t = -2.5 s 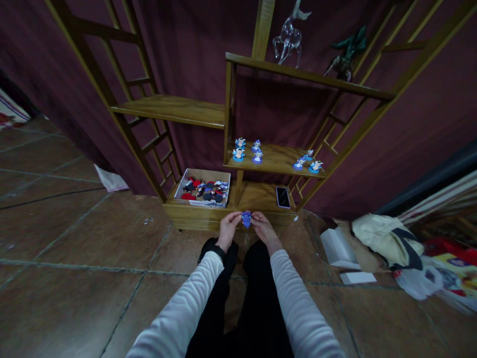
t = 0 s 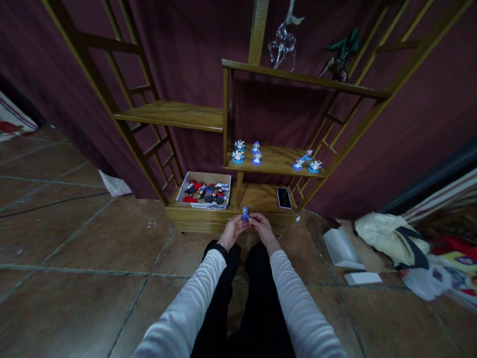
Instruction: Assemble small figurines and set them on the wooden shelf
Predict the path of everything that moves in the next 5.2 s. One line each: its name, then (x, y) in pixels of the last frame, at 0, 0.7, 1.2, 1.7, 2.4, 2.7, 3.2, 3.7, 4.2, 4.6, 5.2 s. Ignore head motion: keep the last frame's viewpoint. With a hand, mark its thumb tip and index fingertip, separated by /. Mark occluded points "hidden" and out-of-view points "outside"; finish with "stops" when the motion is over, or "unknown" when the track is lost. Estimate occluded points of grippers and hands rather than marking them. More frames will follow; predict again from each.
left hand: (242, 216)/(245, 218) (242, 214)/(249, 220) (247, 219)/(244, 213) (249, 221)/(246, 213) (249, 222)/(246, 213) (248, 222)/(245, 213) (250, 223)/(247, 214) (250, 223)/(247, 214) (250, 226)/(247, 214) (248, 226)/(248, 214) (243, 227)/(247, 214)

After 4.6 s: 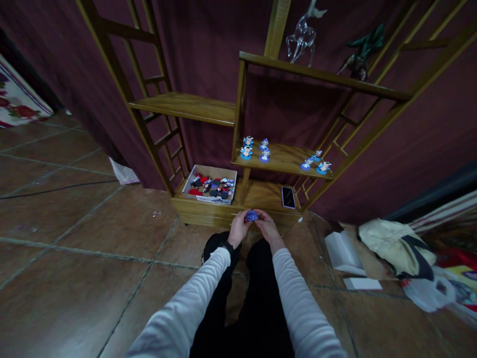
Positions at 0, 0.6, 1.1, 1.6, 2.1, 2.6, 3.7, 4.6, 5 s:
left hand: (252, 222)/(253, 210) (247, 223)/(252, 210) (245, 222)/(251, 211) (245, 221)/(253, 210) (246, 221)/(252, 211) (251, 219)/(250, 211) (250, 221)/(251, 211) (251, 227)/(252, 221) (251, 228)/(252, 224)

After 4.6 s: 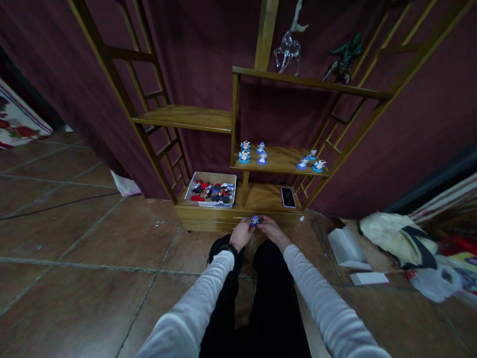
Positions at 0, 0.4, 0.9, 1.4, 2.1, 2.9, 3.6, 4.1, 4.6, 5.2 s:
left hand: (254, 228)/(254, 223) (254, 229)/(255, 226) (255, 228)/(256, 225) (252, 223)/(250, 217) (253, 223)/(250, 220) (249, 216)/(249, 217) (253, 220)/(252, 217) (255, 227)/(254, 214) (255, 227)/(254, 214) (256, 223)/(255, 219)

